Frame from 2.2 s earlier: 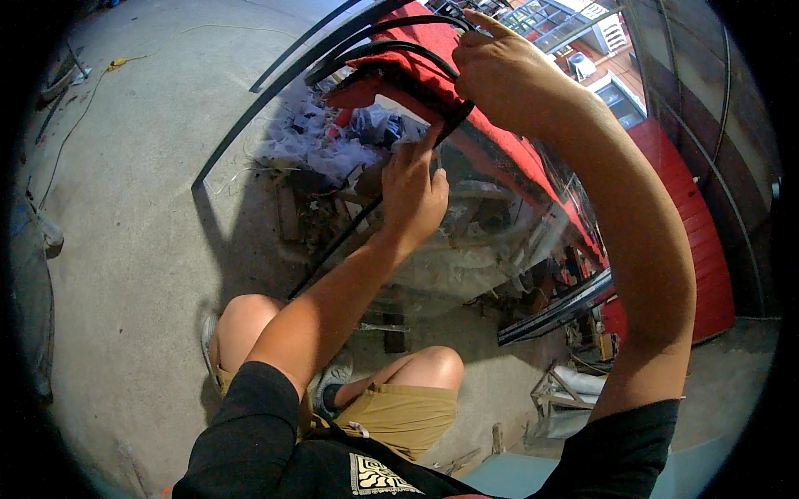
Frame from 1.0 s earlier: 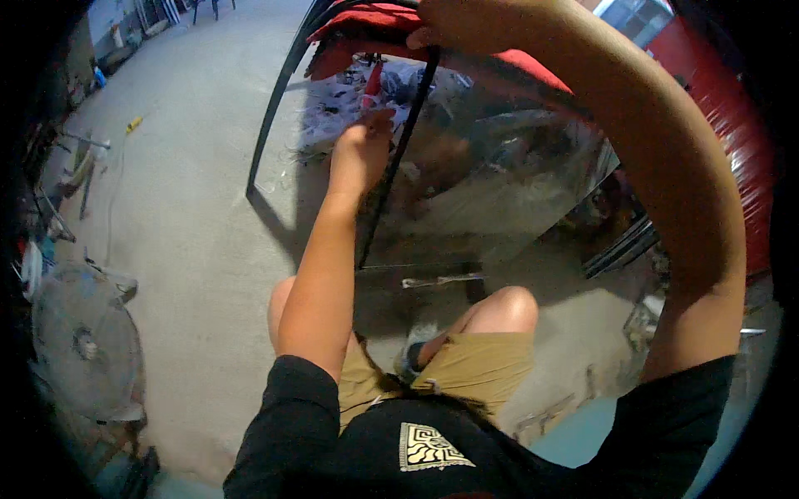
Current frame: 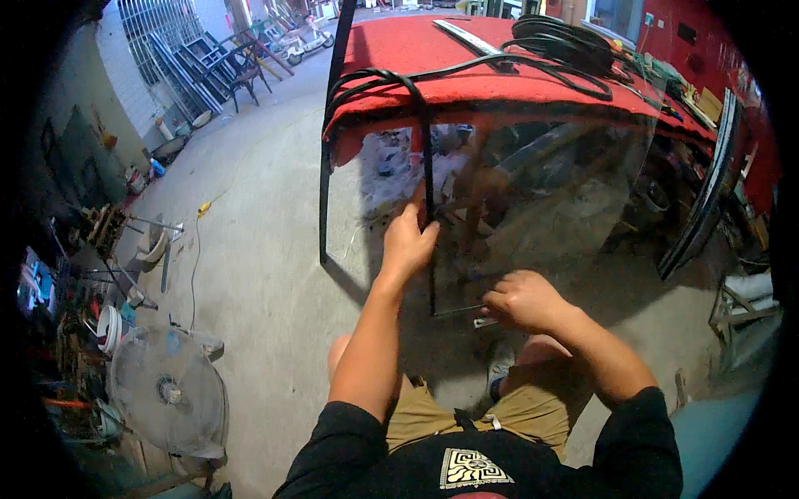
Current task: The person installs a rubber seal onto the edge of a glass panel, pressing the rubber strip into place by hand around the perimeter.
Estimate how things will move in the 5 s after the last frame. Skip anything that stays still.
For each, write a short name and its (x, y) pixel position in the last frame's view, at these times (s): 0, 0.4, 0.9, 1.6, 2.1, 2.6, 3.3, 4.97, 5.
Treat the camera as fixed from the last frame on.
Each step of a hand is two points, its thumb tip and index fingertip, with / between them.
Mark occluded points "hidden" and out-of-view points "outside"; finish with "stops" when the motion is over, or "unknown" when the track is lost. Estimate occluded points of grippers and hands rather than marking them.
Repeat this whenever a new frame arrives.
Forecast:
black rubber seal strip: (422, 110) (413, 111) (419, 117) (438, 254) stops
left hand: (437, 223)/(420, 191) (420, 217)/(415, 204) (413, 224)/(412, 206) (358, 314)/(367, 320) (333, 340)/(351, 335) (335, 330)/(348, 320) (310, 345)/(314, 345) (324, 345)/(331, 342) (324, 342)/(331, 340)
right hand: (490, 314)/(494, 304) (510, 324)/(517, 317) (504, 321)/(510, 316) (519, 306)/(528, 306) (523, 306)/(528, 303) (524, 304)/(532, 304) (529, 304)/(533, 302) (542, 299)/(545, 296) (543, 299)/(545, 296)

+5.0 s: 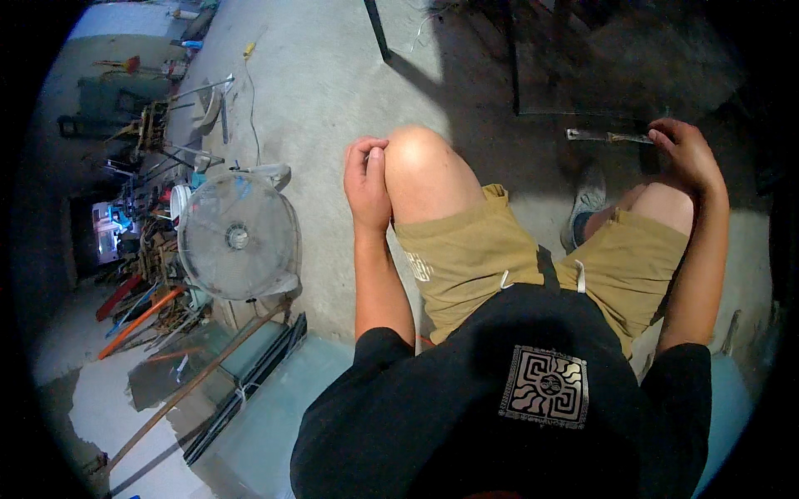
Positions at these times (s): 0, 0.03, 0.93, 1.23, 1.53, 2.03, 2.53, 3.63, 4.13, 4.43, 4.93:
black rubber seal strip: (511, 31) (511, 31) (511, 31) (511, 31) (511, 31) (511, 31) (511, 31) (480, 4) (477, 7) (475, 9) (487, 7)
left hand: (372, 151)/(382, 146) (373, 148)/(383, 144) (368, 146)/(375, 152) (368, 146)/(375, 152) (367, 146)/(374, 150) (380, 117)/(381, 117) (488, 85)/(488, 82) (501, 117)/(503, 119) (507, 130)/(503, 122) (503, 129)/(497, 121) (507, 124)/(507, 120)

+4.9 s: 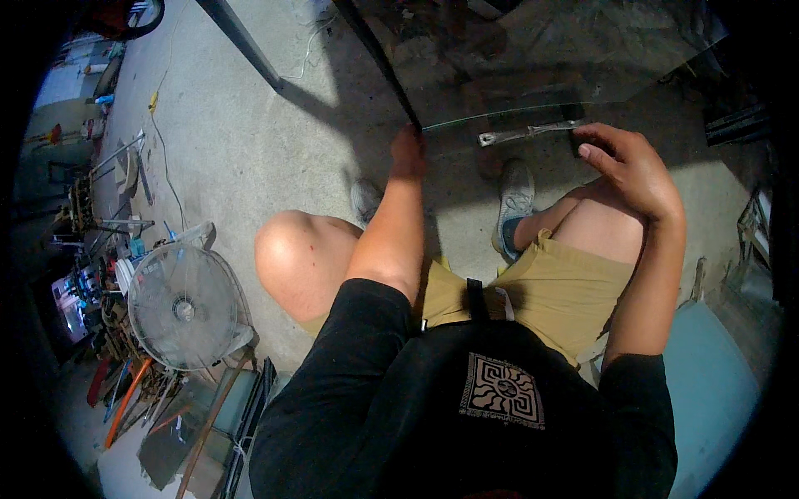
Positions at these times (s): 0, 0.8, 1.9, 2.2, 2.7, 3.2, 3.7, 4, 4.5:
black rubber seal strip: (361, 27) (368, 26) (369, 20) (371, 16) (364, 6) outside outside outside outside
left hand: (418, 132)/(419, 128) (417, 132)/(419, 126) (421, 137)/(410, 117) (425, 138)/(409, 113) (429, 126)/(404, 97) (434, 110)/(392, 75) (437, 92)/(397, 68) (428, 78)/(407, 79) (417, 49)/(389, 29)

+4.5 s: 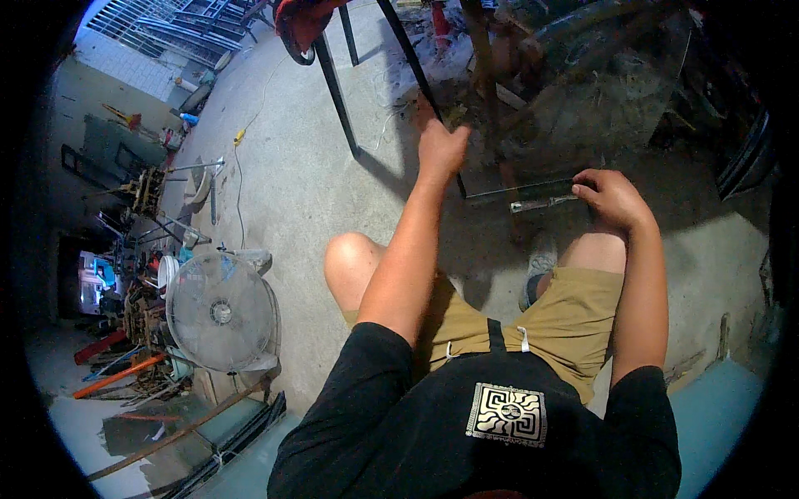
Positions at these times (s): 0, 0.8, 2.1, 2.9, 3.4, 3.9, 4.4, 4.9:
black rubber seal strip: (397, 27) outside outside stops
left hand: (460, 125)/(443, 112) (451, 95)/(408, 61) (366, 211)/(371, 203) (370, 263)/(389, 255) (388, 273)/(405, 267) (391, 283)/(406, 278) (380, 286)/(396, 282) (363, 289)/(375, 285)

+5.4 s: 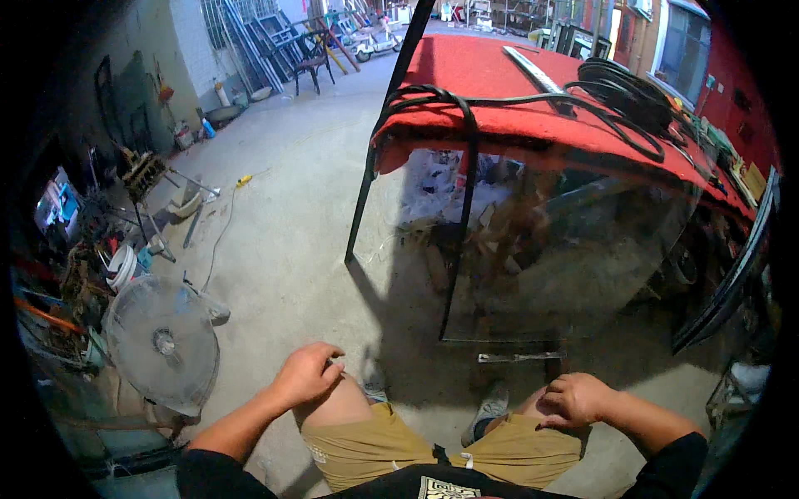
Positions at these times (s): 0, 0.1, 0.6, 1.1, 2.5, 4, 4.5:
black rubber seal strip: (473, 127) (473, 127) (473, 127) (473, 127) (430, 103) (430, 62) outside
clear glass panel: (564, 243) (564, 243) (564, 243) (564, 243) (617, 125) (636, 162) (622, 175)
left hand: (337, 365)/(336, 356) (338, 371)/(335, 366) (352, 360)/(349, 359) (342, 385)/(340, 379) (467, 214)/(451, 211) (523, 189)/(477, 187) (517, 183)/(468, 171)
right hand: (544, 420)/(546, 402) (545, 422)/(546, 403) (543, 402)/(542, 390) (540, 438)/(540, 417) outside/(535, 5) (480, 44)/(476, 61) outside

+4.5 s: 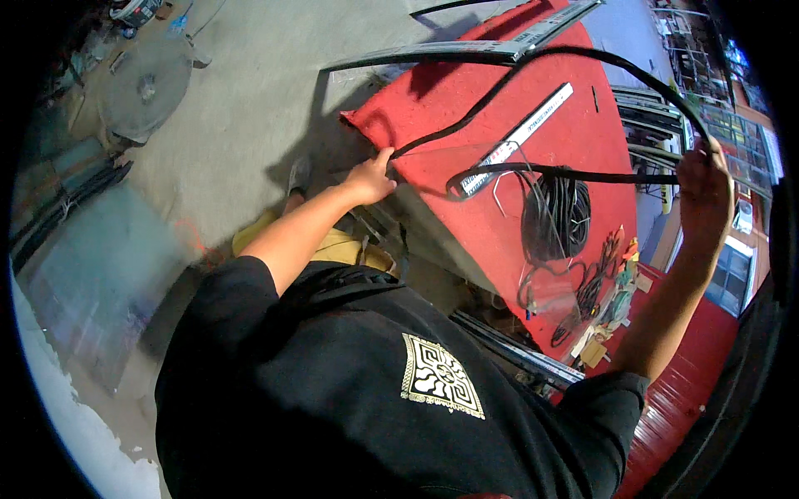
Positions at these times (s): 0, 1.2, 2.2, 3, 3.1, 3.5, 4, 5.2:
black rubber seal strip: (599, 55) (630, 101) (623, 78) (677, 130) (681, 137) (595, 153) (523, 170) (537, 104)
clear glass panel: (474, 231) (468, 225) (463, 224) (465, 221) (463, 224) (464, 225) (463, 224) (459, 217)
left hand: (394, 186)/(390, 149) (387, 156)/(386, 149) (397, 155)/(401, 145) (394, 152)/(399, 144) (396, 154)/(401, 144) (402, 151)/(398, 141) (402, 153)/(407, 137) (403, 152)/(406, 143)
right hand: (715, 158)/(698, 141) (737, 150)/(723, 133) unknown

